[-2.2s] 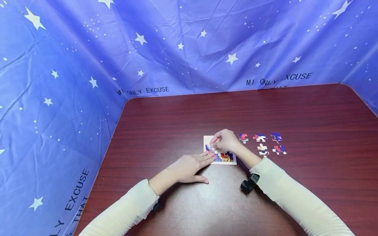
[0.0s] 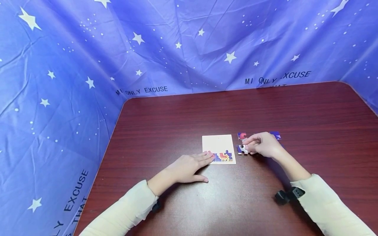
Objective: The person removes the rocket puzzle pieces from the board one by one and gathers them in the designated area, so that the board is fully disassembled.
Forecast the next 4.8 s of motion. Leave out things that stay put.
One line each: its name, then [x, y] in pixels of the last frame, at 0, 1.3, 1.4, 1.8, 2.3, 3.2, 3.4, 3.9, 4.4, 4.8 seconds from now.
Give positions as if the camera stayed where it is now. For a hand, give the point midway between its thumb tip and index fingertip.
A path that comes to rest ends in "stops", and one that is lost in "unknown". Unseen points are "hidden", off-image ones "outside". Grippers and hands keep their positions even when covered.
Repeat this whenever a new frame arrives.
right hand: [248, 147] [252, 147] [252, 148] [252, 148] [247, 149] [232, 154] stops

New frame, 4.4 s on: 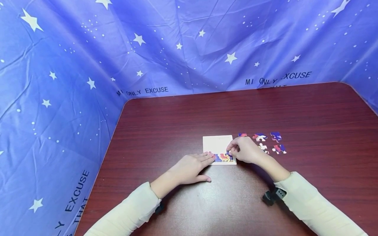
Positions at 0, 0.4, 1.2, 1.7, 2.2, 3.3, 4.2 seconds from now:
yellow and purple corner puzzle piece: [229, 158] [229, 158] [229, 158] [230, 159] [230, 159] [229, 156] [243, 157]
right hand: [233, 152] [231, 153] [230, 151] [232, 152] [232, 153] [230, 150] [247, 151]

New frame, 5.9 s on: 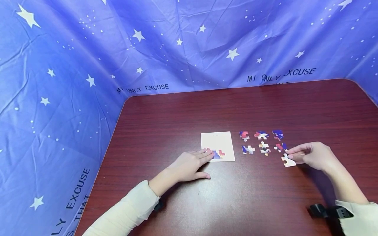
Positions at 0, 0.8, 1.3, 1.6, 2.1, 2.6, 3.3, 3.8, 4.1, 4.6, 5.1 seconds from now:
right hand: [292, 156] [292, 156] [292, 156] [292, 157] [290, 154] [255, 146] [226, 153] stops

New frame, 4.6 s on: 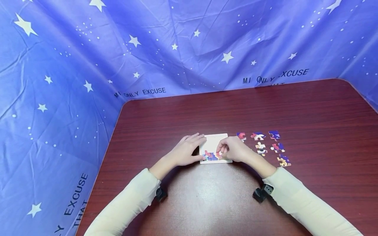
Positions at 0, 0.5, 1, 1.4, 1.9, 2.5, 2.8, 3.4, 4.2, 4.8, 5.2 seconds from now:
purple and orange puzzle piece: [214, 157] [214, 157] [214, 157] [215, 157] [216, 156] [215, 157] [215, 156] [215, 157] [220, 156] [228, 156] [236, 156]
right hand: [224, 155] [223, 156] [223, 156] [223, 156] [222, 156] [221, 156] [220, 155] [219, 155] [224, 153] [233, 153] [242, 153]

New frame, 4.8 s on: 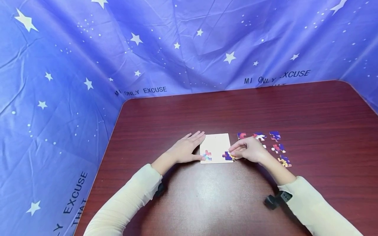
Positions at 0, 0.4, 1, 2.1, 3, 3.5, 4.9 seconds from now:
purple and orange puzzle piece: [229, 156] [237, 156] [254, 156] [265, 162] stops
right hand: [234, 153] [243, 153] [260, 152] [272, 159] [256, 150] [228, 149] [213, 157]

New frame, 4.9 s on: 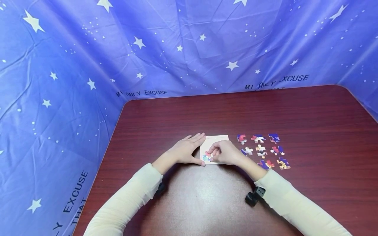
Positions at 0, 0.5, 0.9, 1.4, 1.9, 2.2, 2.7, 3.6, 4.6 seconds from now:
blue and red corner puzzle piece: [207, 157] [207, 157] [207, 157] [206, 157] [211, 157] [213, 157] [219, 158] [231, 158] [247, 165]
right hand: [213, 158] [212, 156] [211, 155] [209, 156] [214, 155] [216, 155] [222, 156] [236, 156] [252, 163]

